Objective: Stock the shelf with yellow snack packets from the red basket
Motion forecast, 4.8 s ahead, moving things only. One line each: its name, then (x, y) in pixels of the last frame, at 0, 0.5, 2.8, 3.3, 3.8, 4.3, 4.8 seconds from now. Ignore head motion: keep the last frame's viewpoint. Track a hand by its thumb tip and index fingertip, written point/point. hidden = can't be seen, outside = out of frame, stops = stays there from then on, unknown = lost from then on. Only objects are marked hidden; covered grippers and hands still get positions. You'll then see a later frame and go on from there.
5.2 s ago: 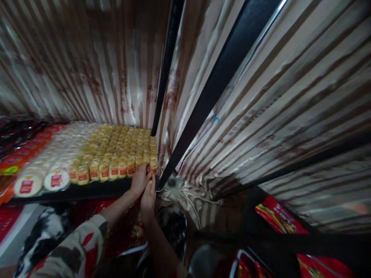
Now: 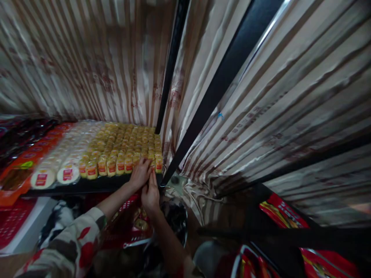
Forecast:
yellow snack packet: hidden hidden hidden hidden (126, 209) (125, 202) (128, 192)
left hand: (151, 167)/(153, 160) (148, 171)/(151, 168) unknown

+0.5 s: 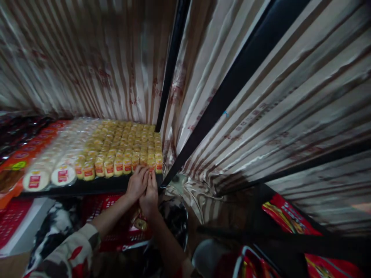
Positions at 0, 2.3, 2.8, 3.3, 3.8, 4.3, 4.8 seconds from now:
yellow snack packet: hidden hidden hidden (125, 210) (123, 204) (126, 195) (135, 189)

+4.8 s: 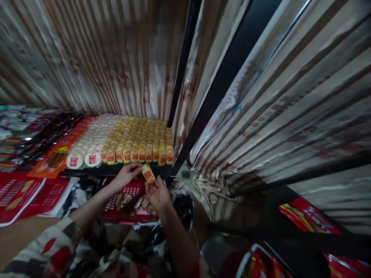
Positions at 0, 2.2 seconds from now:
yellow snack packet: (148, 174) (154, 164)
left hand: (144, 169)/(144, 168) (155, 169)/(151, 165)

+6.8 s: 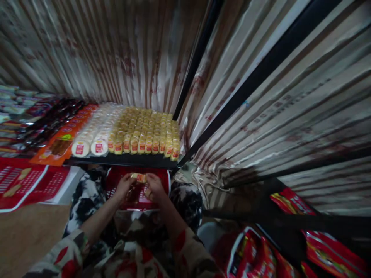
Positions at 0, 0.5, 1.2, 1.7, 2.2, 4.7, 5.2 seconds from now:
yellow snack packet: (139, 178) (143, 171) (156, 155) (161, 151) stops
left hand: (137, 181)/(136, 177) (143, 174)/(141, 170) (157, 162)/(155, 158) (160, 157)/(158, 156) (160, 155)/(158, 155) unknown
right hand: (144, 173)/(144, 175) (149, 170)/(148, 169) (158, 162)/(160, 154) (163, 161)/(161, 154) (164, 163)/(162, 154) unknown

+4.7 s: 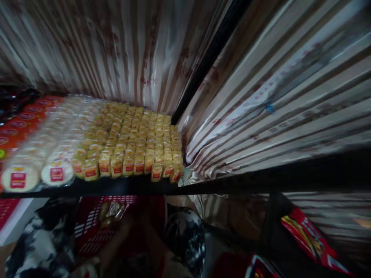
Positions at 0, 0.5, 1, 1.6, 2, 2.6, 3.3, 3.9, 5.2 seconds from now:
yellow snack packet: hidden (132, 217) (130, 217) (132, 215) (132, 202) (148, 174) (148, 172) stops

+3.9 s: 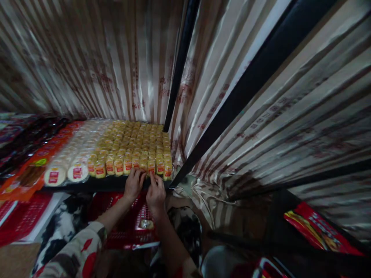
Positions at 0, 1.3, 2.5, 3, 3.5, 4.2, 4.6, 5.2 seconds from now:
yellow snack packet: hidden hidden hidden hidden (136, 214) (133, 216) (128, 208) (130, 174)

